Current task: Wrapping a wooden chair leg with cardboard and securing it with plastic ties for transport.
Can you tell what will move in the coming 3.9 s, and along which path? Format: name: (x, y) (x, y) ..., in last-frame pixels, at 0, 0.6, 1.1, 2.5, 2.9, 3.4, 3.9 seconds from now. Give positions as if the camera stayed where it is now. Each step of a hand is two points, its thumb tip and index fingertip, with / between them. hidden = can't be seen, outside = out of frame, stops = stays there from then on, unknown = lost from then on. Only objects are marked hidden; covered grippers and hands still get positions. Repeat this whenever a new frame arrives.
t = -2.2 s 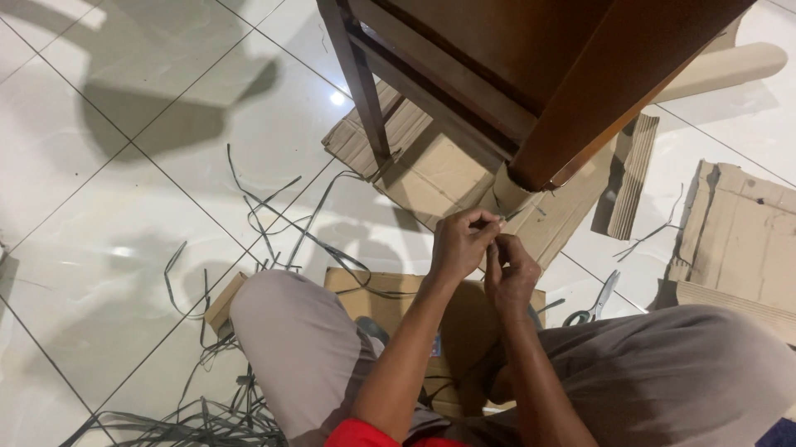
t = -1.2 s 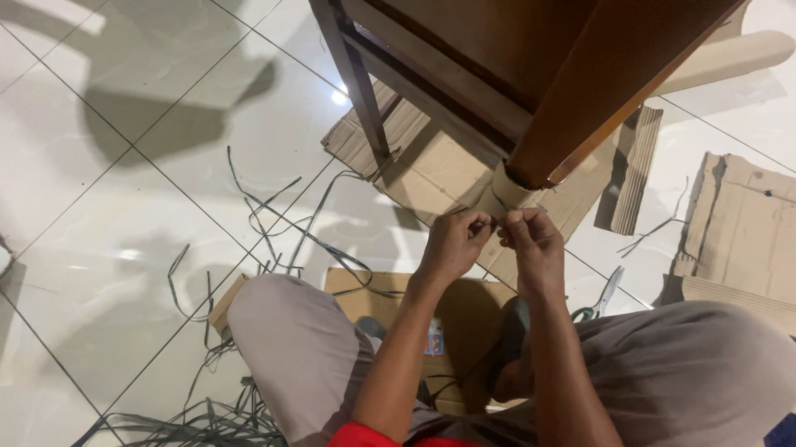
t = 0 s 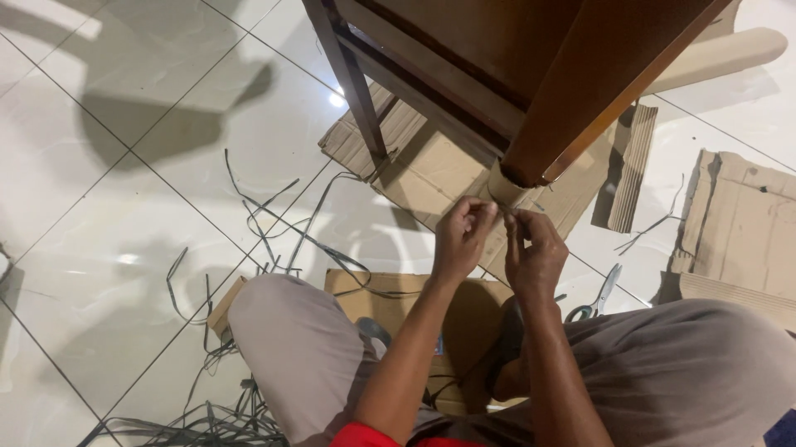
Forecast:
right hand: (510, 216)/(512, 218) (513, 214)/(522, 212) (515, 220)/(508, 215) (536, 213)/(532, 207) (532, 200)/(525, 211) (531, 209)/(522, 207) (530, 195)/(516, 219)

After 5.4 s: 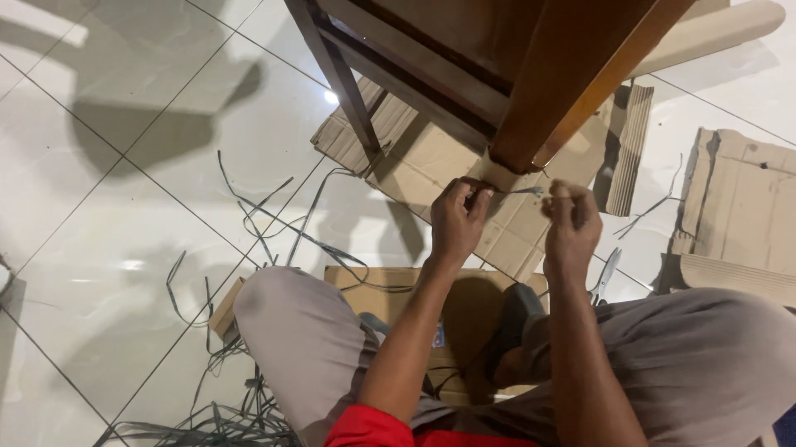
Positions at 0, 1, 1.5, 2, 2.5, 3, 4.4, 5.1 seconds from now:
left hand: (486, 192)/(484, 193) (496, 210)/(500, 208) (498, 200)/(492, 200) (492, 195)/(506, 192) (501, 190)/(508, 193) (502, 195)/(507, 194) (495, 197)/(500, 194) (495, 196)/(499, 193)
right hand: (557, 188)/(552, 191) (509, 200)/(506, 200) (498, 203)/(499, 200) (504, 202)/(501, 200) (510, 205)/(509, 201) (513, 202)/(524, 202) (504, 204)/(505, 199) (505, 203)/(505, 199)

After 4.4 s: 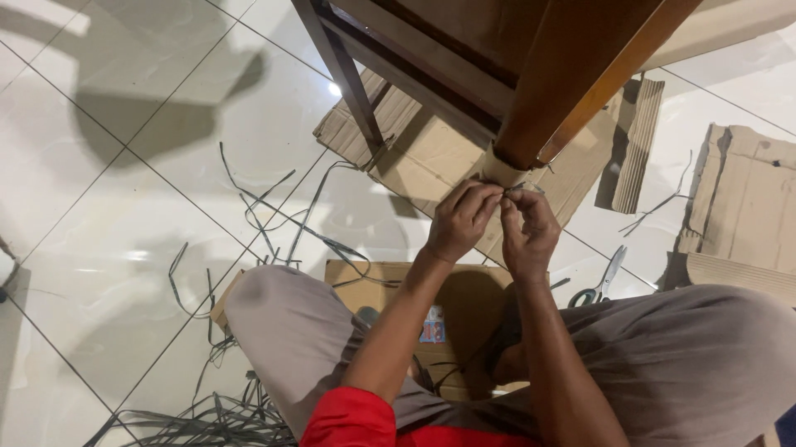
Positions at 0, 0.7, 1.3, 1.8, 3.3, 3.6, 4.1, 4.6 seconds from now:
long black plastic tie: (382, 281) (382, 281) (382, 281) (382, 281) (432, 262) (407, 282) (379, 280) (399, 261)
left hand: (497, 193)/(502, 190) (496, 192)/(501, 190) (500, 191)/(500, 188) (495, 189)/(498, 188) (427, 233)/(422, 227) (398, 261)/(389, 254) (360, 267)/(361, 264) (401, 265)/(406, 255)
right hand: (506, 200)/(507, 195) (506, 200)/(506, 196) (506, 198)/(506, 197) (512, 200)/(511, 202) (453, 248)/(452, 250) (433, 269)/(438, 266) (407, 301)/(405, 291) (430, 259)/(433, 258)

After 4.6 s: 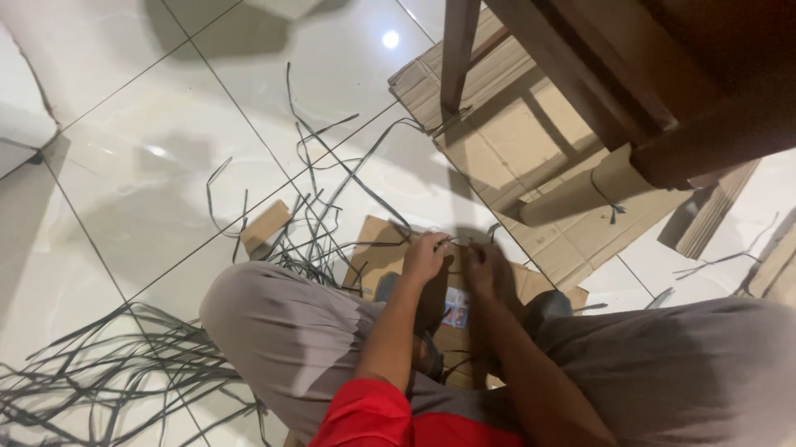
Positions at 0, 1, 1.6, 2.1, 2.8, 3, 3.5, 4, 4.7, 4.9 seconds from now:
long black plastic tie: (455, 243) (516, 191) (478, 190) (453, 184) (474, 191) (476, 203) (475, 203) (470, 197) stops
left hand: (444, 247)/(451, 238) (494, 222)/(487, 220) (491, 213)/(488, 214) (459, 195)/(459, 196) (498, 239)/(492, 234) (500, 245)/(496, 240) (505, 242)/(500, 235) (495, 232)/(489, 225) (488, 234)/(486, 224) (487, 234)/(484, 224)
right hand: (470, 249)/(472, 248) (523, 252)/(519, 248) (499, 253)/(494, 254) (504, 251)/(492, 247) (497, 253)/(504, 251) (499, 250)/(502, 250) (509, 248)/(508, 244) (500, 249)/(503, 245) (493, 251)/(494, 245) (493, 251)/(494, 246)

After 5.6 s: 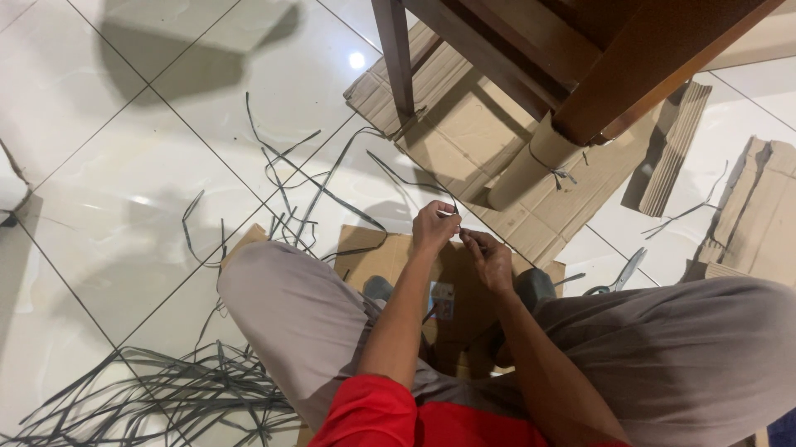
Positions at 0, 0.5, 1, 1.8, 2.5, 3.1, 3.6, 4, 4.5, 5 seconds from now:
long black plastic tie: (429, 186) (429, 187) (445, 188) (446, 183) (444, 183) (447, 177) (447, 183) (446, 183) (455, 196) (469, 211)
left hand: (457, 223)/(454, 214) (459, 224)/(455, 215) (483, 227)/(474, 227) (473, 222)/(472, 222) (471, 224)/(473, 225) (472, 224)/(472, 226) (473, 226)/(472, 225) (471, 225)/(472, 226) (461, 209)/(458, 207) (398, 187)/(397, 186)
right hand: (462, 239)/(462, 235) (466, 238)/(464, 236) (478, 229)/(478, 231) (480, 227)/(481, 229) (480, 228)/(479, 229) (479, 228)/(479, 229) (480, 233)/(478, 230) (481, 231)/(478, 231) (496, 235)/(493, 239) (532, 250)/(527, 251)

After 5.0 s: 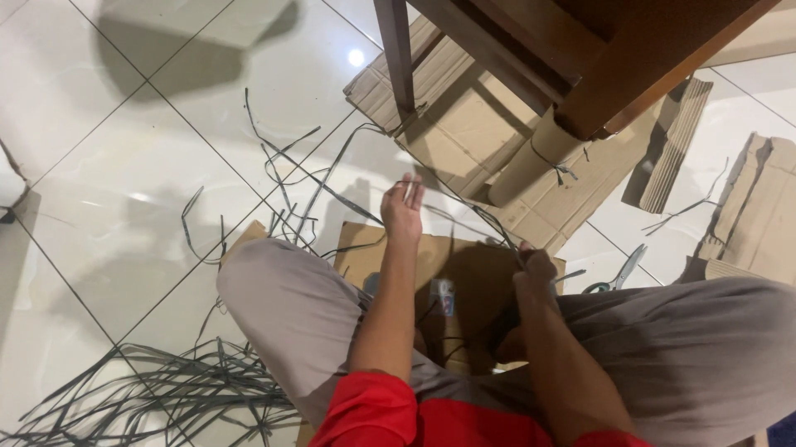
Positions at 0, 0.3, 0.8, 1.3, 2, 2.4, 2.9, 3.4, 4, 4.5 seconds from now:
long black plastic tie: (470, 209) (436, 225) (401, 192) (418, 203) (504, 198) (544, 227) (531, 189) (512, 196) (513, 196) (509, 205)
left hand: (400, 185)/(398, 184) (356, 195)/(356, 195) (289, 172)/(293, 179) (358, 157)/(361, 159) (458, 156)/(446, 136) (528, 188)/(519, 148) (510, 187)/(516, 167) (492, 188)/(505, 173) (504, 192)/(501, 195) (512, 193)/(507, 199)
right hand: (533, 248)/(529, 249) (562, 263)/(566, 251) (552, 239)/(558, 240) (506, 220)/(510, 212) (548, 232)/(542, 233) (590, 192)/(582, 200) (544, 189)/(537, 184) (538, 195)/(525, 197) (540, 193)/(539, 188) (517, 209)/(519, 206)

